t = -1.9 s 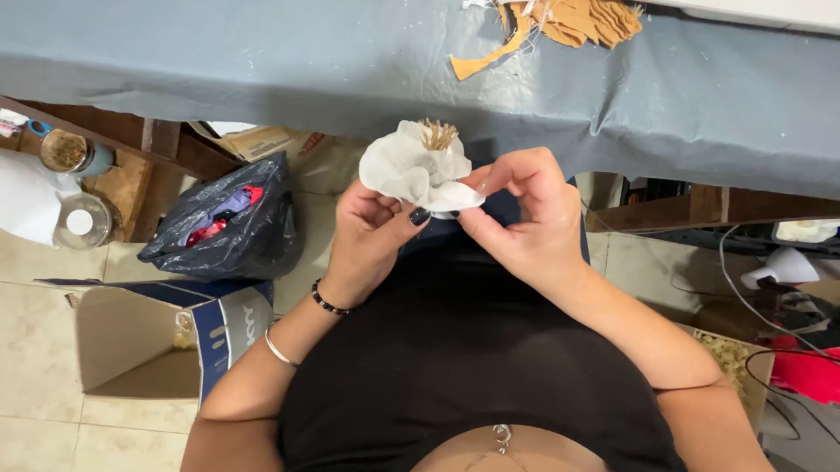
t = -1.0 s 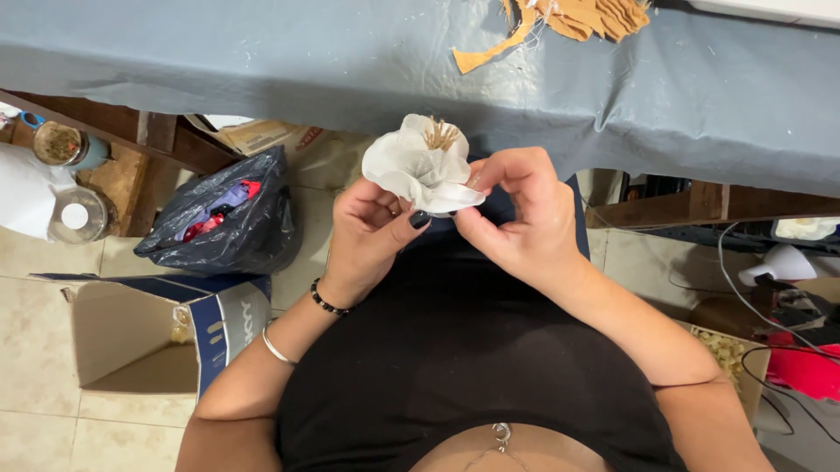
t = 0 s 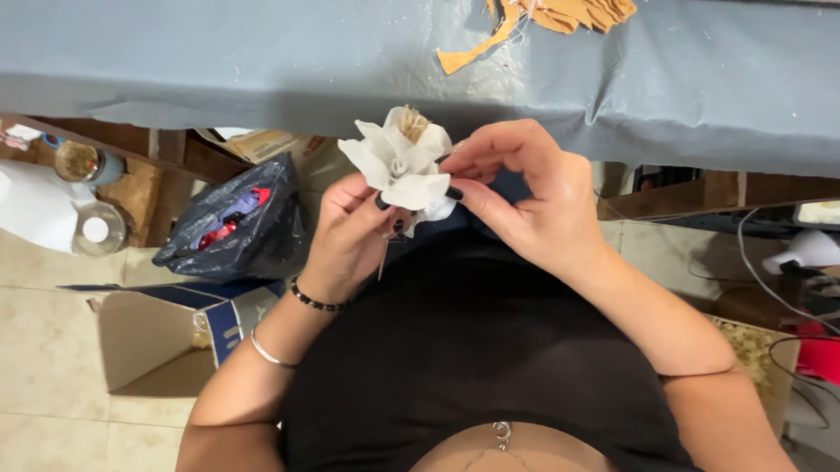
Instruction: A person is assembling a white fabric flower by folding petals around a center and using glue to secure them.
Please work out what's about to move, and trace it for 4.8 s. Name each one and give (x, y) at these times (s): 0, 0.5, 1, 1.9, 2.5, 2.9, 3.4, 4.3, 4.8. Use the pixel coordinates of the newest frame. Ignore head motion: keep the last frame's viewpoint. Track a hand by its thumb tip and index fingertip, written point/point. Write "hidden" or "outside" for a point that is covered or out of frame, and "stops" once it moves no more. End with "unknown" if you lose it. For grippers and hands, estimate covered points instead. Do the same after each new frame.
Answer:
white fabric flower on a wooden stick: (400, 163) (405, 161) (411, 188) (417, 207) (417, 165) (416, 168) (425, 182) (423, 194) (399, 164)
left hand: (389, 201)/(397, 197) (396, 202)/(396, 210) (409, 220)/(408, 209) (406, 238)/(405, 229) (411, 194)/(409, 214) (408, 197)/(414, 214) (424, 222)/(431, 206) (420, 229)/(416, 213) (404, 203)/(399, 196)
right hand: (455, 182)/(465, 156) (458, 201)/(452, 194) (462, 181)/(468, 183) (458, 221)/(468, 174) (458, 212)/(457, 206) (444, 212)/(455, 205) (447, 189)/(477, 173) (470, 201)/(475, 179) (526, 198)/(504, 193)

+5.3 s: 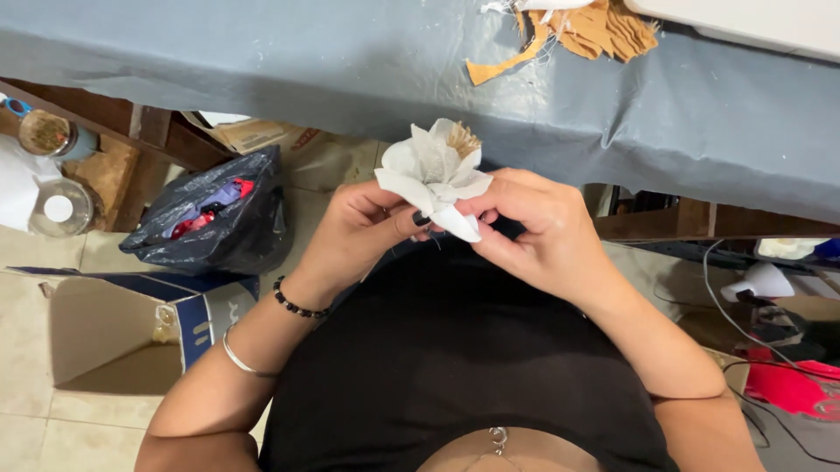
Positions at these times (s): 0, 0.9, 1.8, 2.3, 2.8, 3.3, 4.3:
white fabric flower on a wooden stick: (433, 176) (448, 201) (428, 220) (427, 228) (457, 271) (450, 240) (469, 223)
left hand: (429, 217)/(431, 207) (435, 235)/(438, 226) (420, 249)/(424, 220) (422, 263)/(428, 237) (437, 283)/(442, 282) (427, 254)/(433, 260) (438, 241)/(454, 223)
right hand: (461, 223)/(458, 213) (464, 223)/(489, 202) (461, 247)/(462, 236) (470, 233)/(457, 227) (515, 210)/(465, 185) (456, 322)/(439, 192) (464, 240)/(464, 217)

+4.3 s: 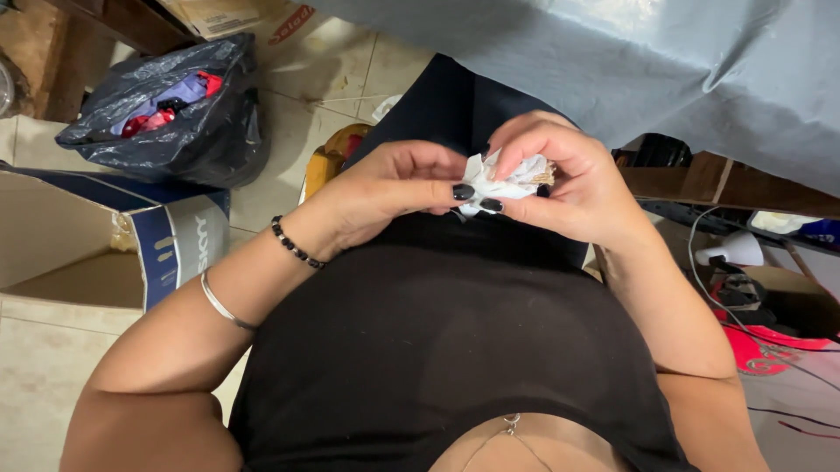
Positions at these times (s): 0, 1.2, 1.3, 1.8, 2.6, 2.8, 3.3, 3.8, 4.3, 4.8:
white fabric flower on a wooden stick: (501, 180) (466, 118) (469, 108) (461, 114) (462, 125) (456, 125) (430, 131) (437, 114) (443, 155) (477, 162)
left hand: (461, 197)/(479, 174) (438, 148)/(449, 139) (440, 143)/(451, 134) (435, 149)/(452, 134) (445, 170)/(438, 177) (442, 166)/(447, 162) (414, 172)/(413, 170) (422, 154)/(418, 141) (433, 175)/(423, 152) (443, 168)/(444, 166)
right hand: (494, 201)/(500, 173) (519, 179)/(534, 162) (491, 180)/(506, 162) (480, 165)/(479, 162) (469, 159)/(509, 165) (475, 163)/(508, 165) (516, 178)/(531, 153) (476, 167)/(474, 169) (494, 166)/(479, 137) (445, 183)/(502, 104)

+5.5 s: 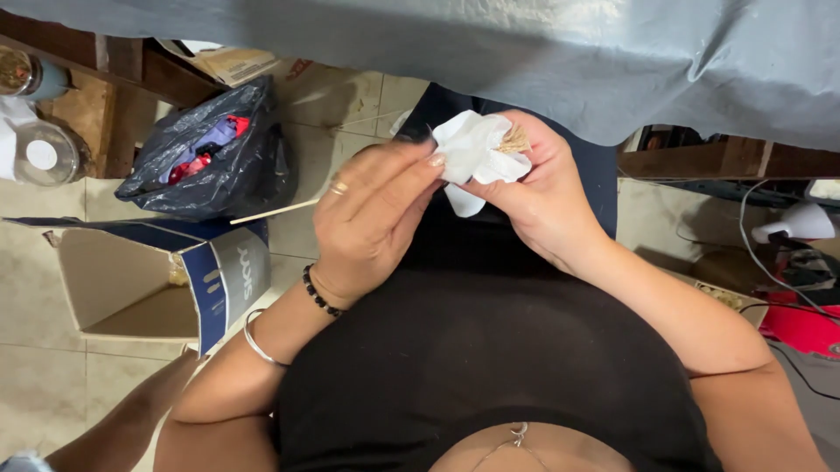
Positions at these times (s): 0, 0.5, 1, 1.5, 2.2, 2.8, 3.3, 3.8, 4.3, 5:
white fabric flower on a wooden stick: (476, 155) (471, 152) (427, 125) (440, 125) (459, 143) (438, 133) (323, 102) (277, 39) outside outside
left hand: (432, 178)/(436, 161) (423, 174)/(435, 162) (407, 158)/(393, 137) (413, 149)/(394, 130) (430, 172)/(421, 164) (416, 157)/(406, 149) (315, 157)/(297, 125) (275, 106)/(268, 81) (388, 7)/outside outside
right hand: (457, 180)/(474, 141) (467, 183)/(462, 137) (467, 204)/(462, 123) (458, 184)/(453, 155) (453, 175)/(461, 180) (445, 199)/(441, 129) outside unknown

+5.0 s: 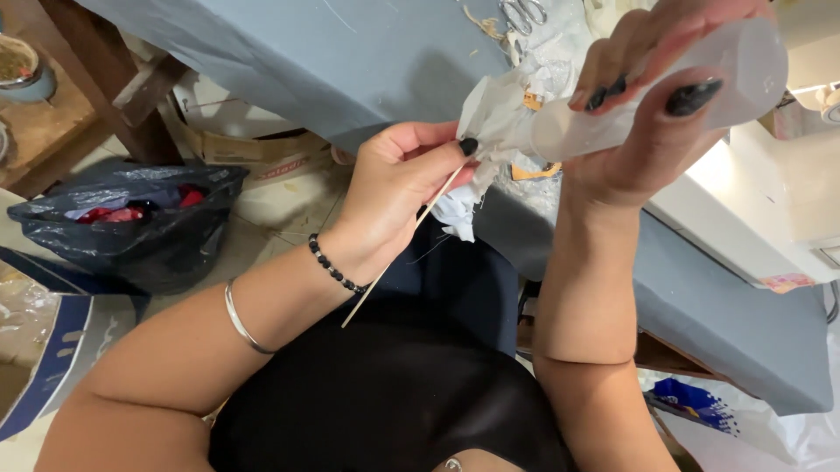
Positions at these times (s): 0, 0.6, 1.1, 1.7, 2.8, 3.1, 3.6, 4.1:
white fabric flower on a wooden stick: (491, 128) (495, 122) (622, 99) (465, 70) (569, 51) (464, 68) (443, 52) (427, 87)
translucent glue bottle with blue label: (650, 100) (767, 157) (614, 271) (628, 172) (690, 225) (660, 195) (582, 130) (594, 172)
left hand: (470, 147)/(471, 129) (472, 144)/(471, 121) (568, 139)/(571, 99) (430, 99)/(434, 74) (521, 75)/(527, 51) (423, 98)/(434, 81) (404, 97)/(400, 75) (390, 129)/(394, 112)
right hand: (698, 75)/(654, 53) outside (595, 241)/(545, 226) (573, 156)/(545, 121) (627, 226)/(605, 163) (594, 215)/(579, 172) (538, 154)/(513, 115) (552, 201)/(516, 142)

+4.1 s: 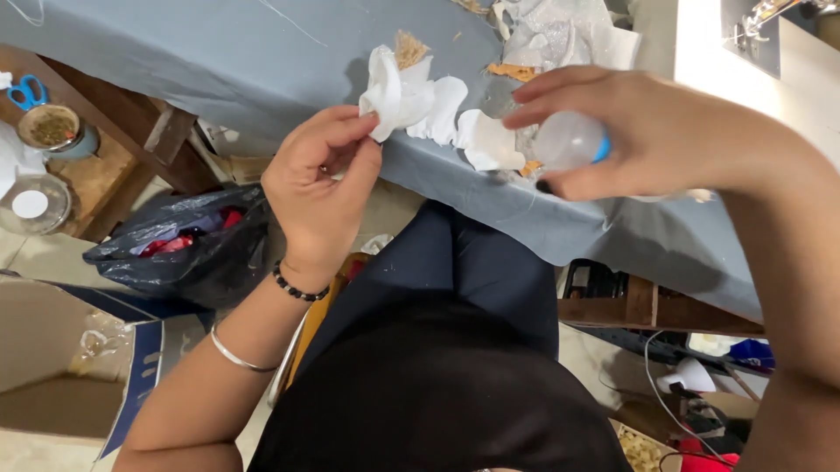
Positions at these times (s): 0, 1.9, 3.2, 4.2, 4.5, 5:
white fabric flower on a wooden stick: (399, 89) (387, 61) (380, 68) stops
translucent glue bottle with blue label: (591, 151) (554, 25) (493, 30) (522, 48) (548, 45) (587, 57)
left hand: (371, 139)/(370, 123) (370, 115)/(365, 97) (368, 123)/(355, 105) stops
right hand: (552, 187)/(508, 126) outside outside outside outside outside

